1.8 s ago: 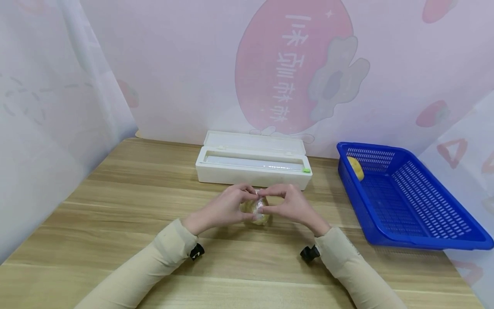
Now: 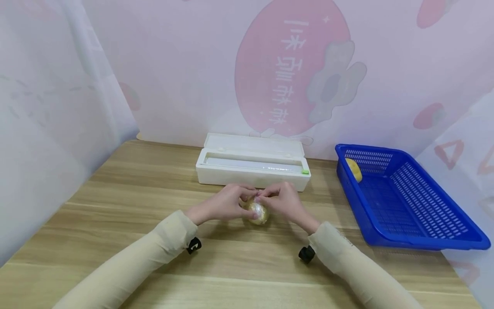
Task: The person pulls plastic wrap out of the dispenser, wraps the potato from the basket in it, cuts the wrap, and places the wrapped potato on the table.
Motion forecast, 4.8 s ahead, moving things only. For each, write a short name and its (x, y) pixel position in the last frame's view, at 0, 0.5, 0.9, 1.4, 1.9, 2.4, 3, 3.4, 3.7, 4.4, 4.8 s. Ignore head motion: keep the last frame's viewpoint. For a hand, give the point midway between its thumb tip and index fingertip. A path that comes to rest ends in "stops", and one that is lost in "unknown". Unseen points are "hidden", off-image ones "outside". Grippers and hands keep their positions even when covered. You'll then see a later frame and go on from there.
yellow potato wrapped in plastic: (257, 212) (256, 212) (254, 211) (255, 212) (255, 211) (258, 211) (254, 211) (252, 210) (254, 207) (254, 202) (256, 202)
left hand: (250, 203) (248, 204) (247, 204) (247, 204) (242, 206) (242, 204) (238, 206) (237, 208) (240, 208) (245, 201) (247, 195)
right hand: (249, 199) (246, 208) (244, 208) (246, 206) (246, 209) (254, 209) (257, 208) (252, 209) (252, 207) (251, 203) (255, 200)

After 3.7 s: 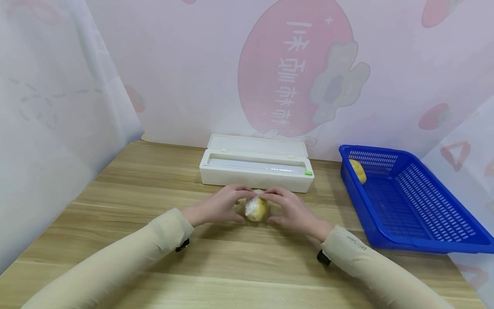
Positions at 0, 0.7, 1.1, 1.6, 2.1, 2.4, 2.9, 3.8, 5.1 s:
yellow potato wrapped in plastic: (256, 208) (256, 203) (258, 203) (259, 216) (259, 215) (259, 214) (261, 213) (260, 211) (182, 179)
left hand: (243, 208) (248, 202) (250, 196) (250, 204) (251, 202) (250, 213) (250, 213) (251, 213) (178, 180)
right hand: (254, 208) (254, 204) (258, 201) (258, 211) (259, 202) (255, 208) (255, 212) (254, 212) (279, 202)

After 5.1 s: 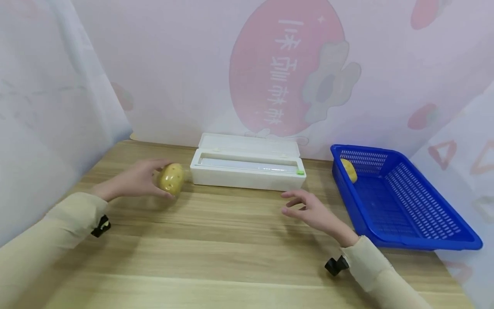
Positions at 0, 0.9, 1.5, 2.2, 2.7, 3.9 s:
yellow potato wrapped in plastic: (172, 179) (150, 179) stops
left hand: (168, 180) (142, 177) (140, 169) (198, 161) stops
right hand: (271, 202) (273, 204) (274, 198) (284, 164) (283, 166) (284, 171)

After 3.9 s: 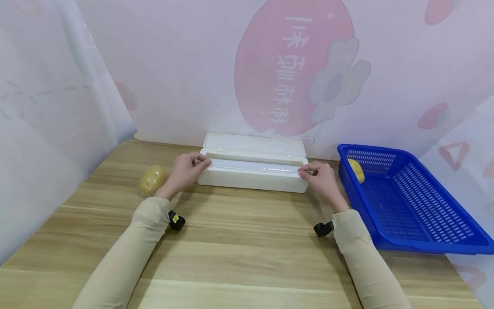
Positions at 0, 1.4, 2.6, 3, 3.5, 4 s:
clear plastic wrap sheet: (254, 167) (254, 167) (254, 168) (254, 167) (255, 162) (255, 154)
left hand: (202, 163) (201, 162) (200, 163) (200, 160) (198, 150) (197, 137)
right hand: (290, 171) (288, 168) (290, 170) (291, 167) (293, 158) (297, 147)

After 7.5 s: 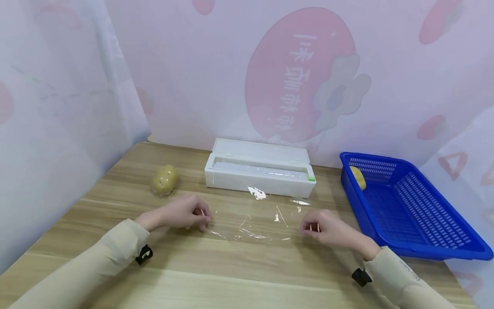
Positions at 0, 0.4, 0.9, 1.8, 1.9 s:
left hand: (201, 222) (200, 237) (199, 239) (195, 242) (194, 242)
right hand: (293, 232) (293, 250) (297, 250) (310, 222) (318, 214)

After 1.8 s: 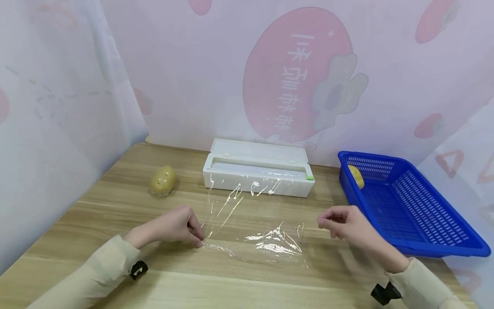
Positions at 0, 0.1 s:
right hand: (308, 221) (316, 213)

